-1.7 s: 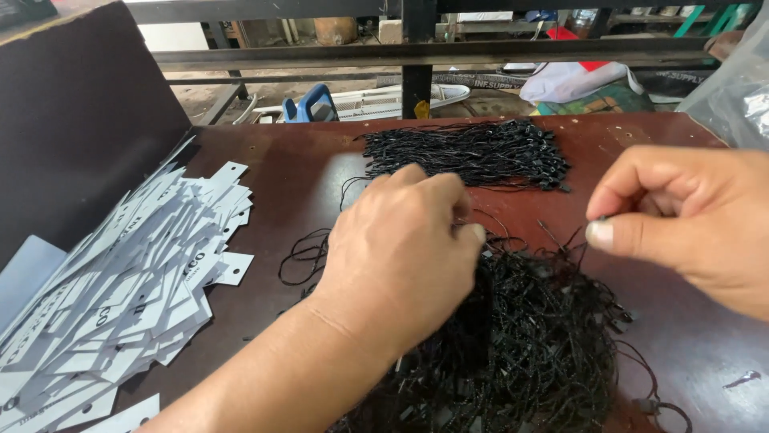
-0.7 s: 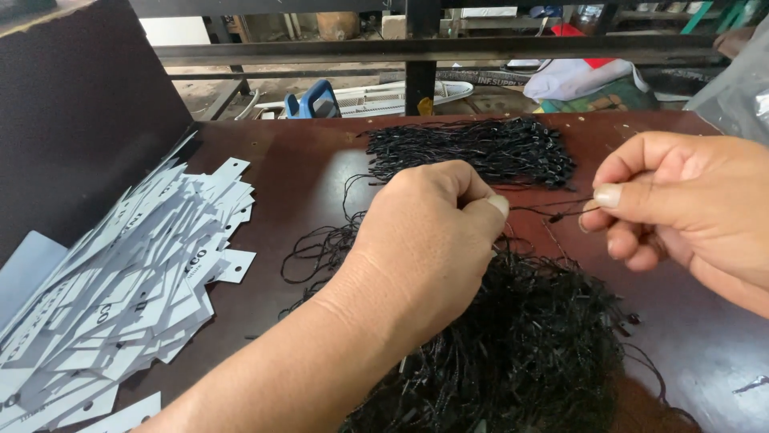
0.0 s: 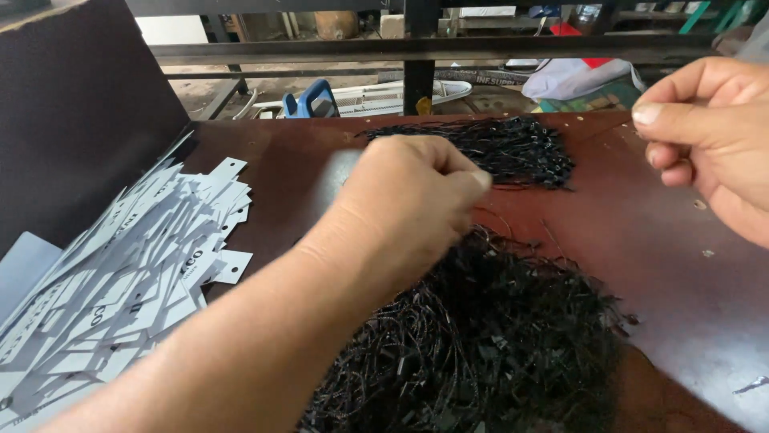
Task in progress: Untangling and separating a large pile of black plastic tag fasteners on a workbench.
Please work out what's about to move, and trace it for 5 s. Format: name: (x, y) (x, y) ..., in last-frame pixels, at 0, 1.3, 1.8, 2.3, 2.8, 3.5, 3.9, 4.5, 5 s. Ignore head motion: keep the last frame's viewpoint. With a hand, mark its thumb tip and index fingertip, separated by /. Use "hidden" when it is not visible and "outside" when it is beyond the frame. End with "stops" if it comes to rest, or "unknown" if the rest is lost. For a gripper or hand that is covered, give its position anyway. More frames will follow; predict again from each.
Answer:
black string tag fastener: hidden hidden hidden (508, 135) (478, 159) hidden hidden hidden hidden
black string tag fastener: hidden hidden hidden hidden hidden hidden hidden (580, 211) (584, 191)
left hand: (485, 175)/(475, 204) (381, 151)/(385, 152) (514, 178)/(508, 167) (412, 136)/(420, 153) (387, 156)/(389, 168) (397, 160)/(397, 158) (455, 233)/(458, 243) (589, 189)/(550, 151) (456, 180)/(435, 188)
right hand: (635, 113)/(646, 112) (587, 158)/(576, 147) (558, 222)/(567, 229) (607, 133)/(610, 131) (570, 152)/(568, 160) (567, 176)/(558, 168) (534, 270)/(530, 275) (563, 144)/(552, 136) (589, 138)/(578, 123)

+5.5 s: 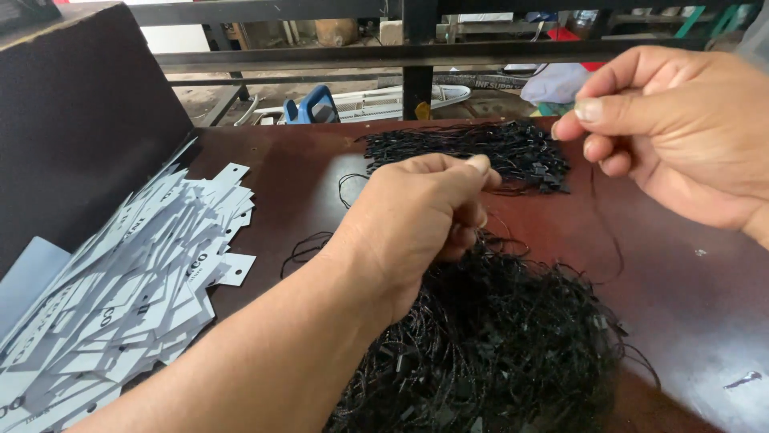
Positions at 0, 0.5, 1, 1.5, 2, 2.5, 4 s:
black string tag fastener: (598, 210) (533, 167) (518, 161) (476, 168) (462, 166) (468, 165) hidden
left hand: (495, 158)/(496, 174) (522, 179)/(516, 192) (455, 197)/(456, 203) (366, 177)/(380, 192) (359, 161)/(361, 175) (379, 162)/(380, 174) (430, 222)/(427, 238)
right hand: (577, 109)/(586, 102) (545, 130)/(554, 131) (584, 122)/(583, 120) (586, 151)/(581, 148) (560, 168)/(558, 167) (556, 158)/(553, 158) (536, 240)/(538, 253)

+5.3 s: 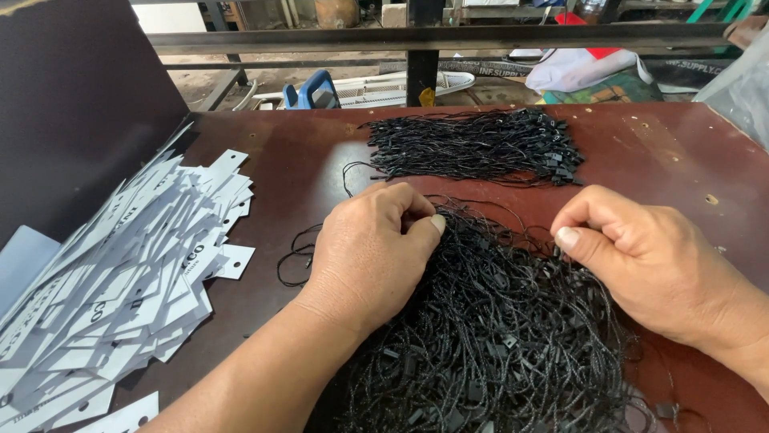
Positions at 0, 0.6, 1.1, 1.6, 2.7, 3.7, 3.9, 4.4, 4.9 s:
black string tag fastener: (558, 250) (555, 240) (555, 250) (567, 232) (588, 124) (471, 139) (478, 140) (477, 145) hidden
left hand: (431, 220)/(432, 231) (431, 221)/(431, 232) (431, 221)/(431, 231) (461, 203)/(441, 205) (513, 172)/(510, 194) (374, 140)/(390, 148) (396, 140)/(400, 146) (390, 145)/(398, 154) (366, 172)/(390, 170)
right hand: (566, 234)/(563, 243) (575, 241)/(559, 230) (561, 244)/(558, 230) (559, 195)/(559, 183) (666, 71)/(657, 67) (563, 141)/(552, 137) (564, 143)/(553, 136) (565, 143)/(550, 141) (584, 144)/(569, 126)

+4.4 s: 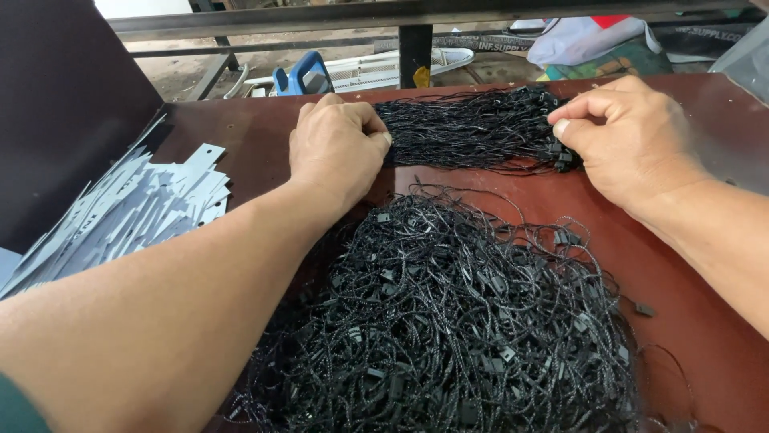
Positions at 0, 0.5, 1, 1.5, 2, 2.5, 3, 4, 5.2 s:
black string tag fastener: hidden hidden (398, 188) (442, 200) (476, 132) (521, 123) (505, 96) (476, 118) hidden
left hand: (377, 132)/(386, 142) (347, 166)/(375, 162) (345, 167)/(371, 188) (412, 184)/(426, 153) (459, 171)/(452, 204) (505, 153)/(457, 83) (373, 142)/(381, 163) (379, 124)/(379, 134) (358, 205)/(376, 205)
right hand: (570, 125)/(553, 123) (591, 126)/(575, 105) (535, 156)/(513, 145) (430, 213)/(435, 201) (495, 79)/(491, 92) (543, 53)/(533, 59) (627, 45)/(634, 43) (571, 111)/(571, 112) (541, 231)/(540, 243)

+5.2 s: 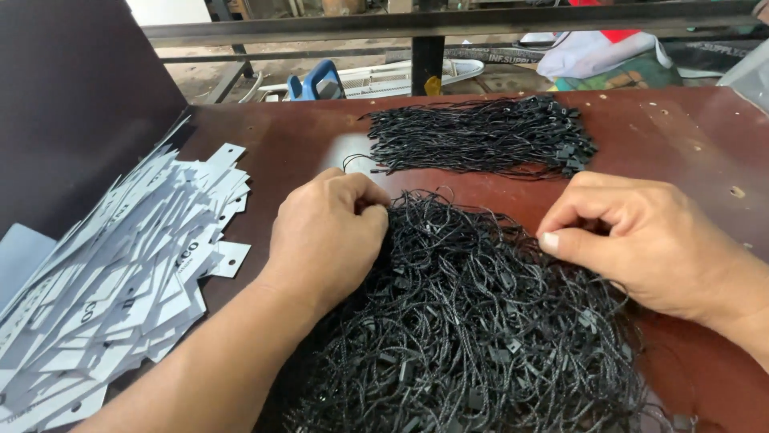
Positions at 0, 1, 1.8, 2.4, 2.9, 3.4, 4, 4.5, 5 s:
black string tag fastener: hidden (330, 224) (420, 190) (451, 217) (443, 190) (509, 153) (478, 185) (471, 196) (471, 174)
left hand: (371, 207)/(387, 208) (312, 220)/(310, 226) (415, 158)/(410, 167) (442, 212)/(435, 195) (359, 217)/(383, 201) (478, 192)/(472, 218) (389, 222)/(404, 243) (389, 222)/(394, 246) (386, 196)/(385, 203)
right hand: (545, 235)/(544, 248) (514, 210)/(502, 218) (526, 174)/(511, 152) (467, 221)/(463, 223) (515, 161)/(506, 181) (547, 111)/(539, 121) (563, 160)/(548, 153) (551, 176)/(537, 180) (552, 164)/(534, 149)

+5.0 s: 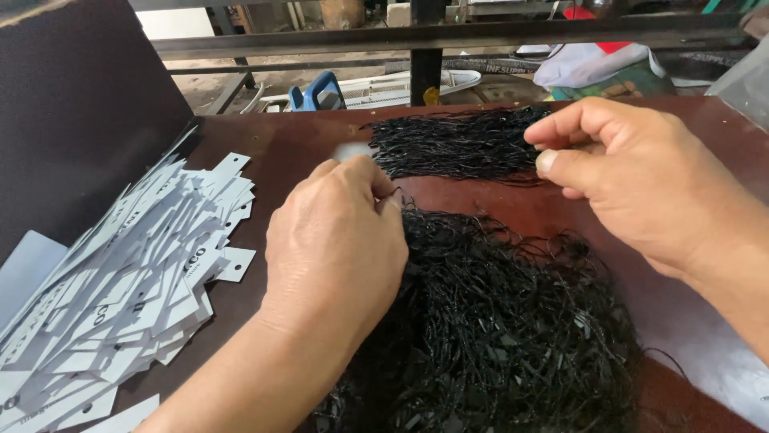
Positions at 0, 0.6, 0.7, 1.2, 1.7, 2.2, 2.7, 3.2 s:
black string tag fastener: hidden hidden (508, 233) (550, 212) (542, 157) (518, 165) (521, 154) (517, 161)
left hand: (387, 198)/(386, 205) (400, 228)/(397, 238) (400, 227)/(399, 239) (440, 183)/(436, 179) (501, 167)/(492, 202) (491, 166)/(491, 180) (443, 199)/(451, 224) (398, 224)/(405, 240)
right hand: (546, 167)/(529, 153) (506, 227)/(515, 239) (517, 212)/(525, 228) (553, 162)/(554, 176) (576, 135)/(568, 141) (560, 153)/(510, 143) (589, 116)/(577, 114) (621, 110)/(621, 97)

